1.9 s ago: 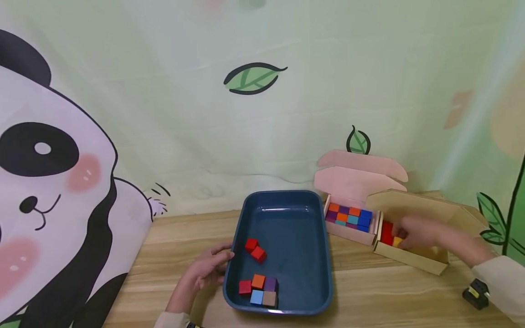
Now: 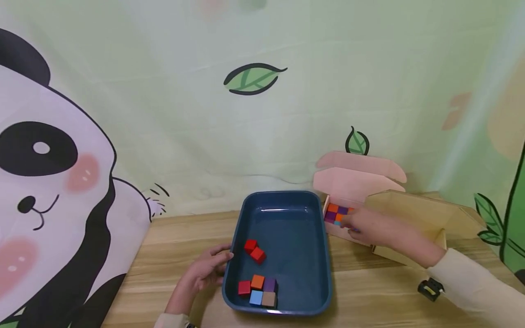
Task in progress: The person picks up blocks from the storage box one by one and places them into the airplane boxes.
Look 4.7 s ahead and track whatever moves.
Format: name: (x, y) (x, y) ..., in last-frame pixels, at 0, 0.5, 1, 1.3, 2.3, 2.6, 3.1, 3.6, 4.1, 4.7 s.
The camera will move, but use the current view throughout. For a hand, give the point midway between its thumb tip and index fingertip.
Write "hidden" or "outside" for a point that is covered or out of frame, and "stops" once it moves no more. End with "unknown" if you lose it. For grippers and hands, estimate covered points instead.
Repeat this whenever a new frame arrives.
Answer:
red block: (250, 246) (250, 246) (250, 246) (248, 246) (285, 226) (309, 222) (358, 221) (394, 220) (411, 230) (409, 239)
right hand: (335, 226) (273, 230) (249, 239) (245, 241) (278, 223) (299, 219) (342, 220) (377, 220) (393, 226) (394, 235)

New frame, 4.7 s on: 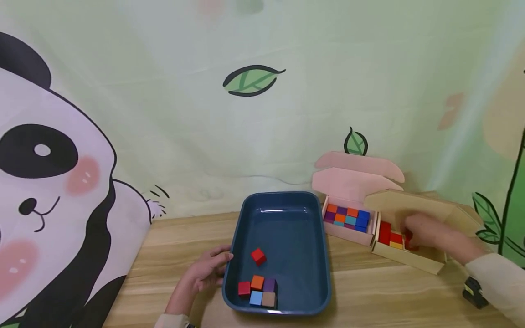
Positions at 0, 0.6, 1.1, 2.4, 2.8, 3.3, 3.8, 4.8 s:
purple block: (270, 285) (270, 285) (270, 285) hidden hidden (286, 266) (311, 239) (377, 224)
right hand: (393, 235) (391, 237) (377, 231) (256, 284) (264, 282) (281, 259) (305, 235) (363, 220)

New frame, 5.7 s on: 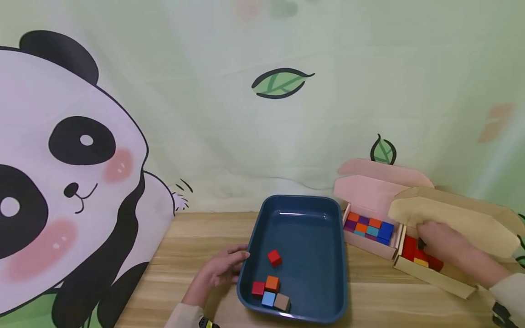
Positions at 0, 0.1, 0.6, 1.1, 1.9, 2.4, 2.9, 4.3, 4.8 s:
right hand: (406, 236) (406, 238) (405, 241) (393, 235) (299, 281) (277, 294) (275, 295) unknown

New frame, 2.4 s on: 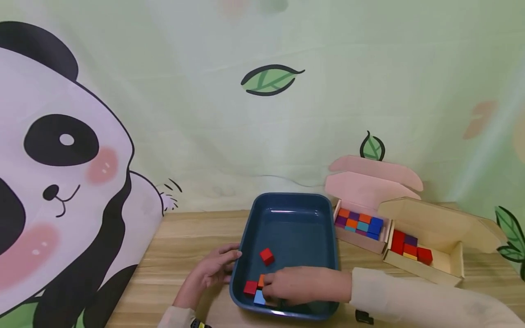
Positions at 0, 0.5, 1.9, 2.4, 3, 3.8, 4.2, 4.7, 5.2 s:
light brown block: (273, 301) hidden hidden hidden (431, 257) (424, 258) stops

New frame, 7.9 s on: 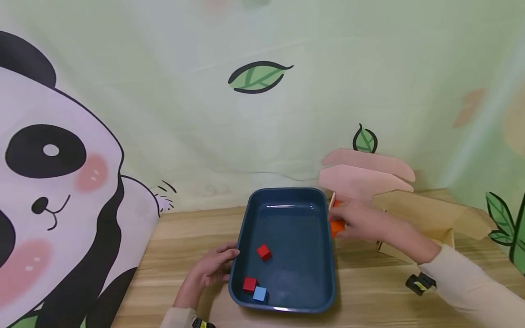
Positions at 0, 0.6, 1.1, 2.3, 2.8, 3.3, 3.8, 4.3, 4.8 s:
orange block: (337, 228) (410, 222) hidden (416, 231) stops
right hand: (326, 225) (391, 222) (402, 224) (403, 230) (372, 222) (279, 230) (262, 247) stops

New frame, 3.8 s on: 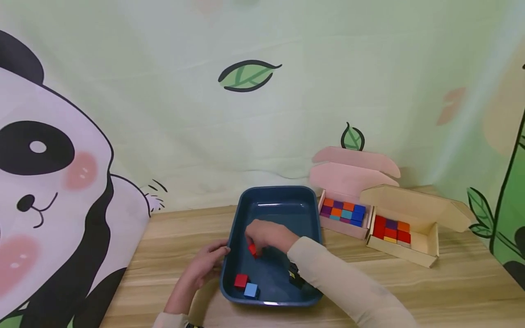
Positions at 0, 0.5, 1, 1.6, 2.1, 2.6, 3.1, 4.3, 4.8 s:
red block: (253, 249) (250, 248) (250, 247) (258, 240) (296, 226) (376, 221) (412, 223) hidden hidden
right hand: (253, 245) (251, 245) (251, 245) (255, 238) (289, 226) (360, 219) (398, 219) (396, 223) unknown

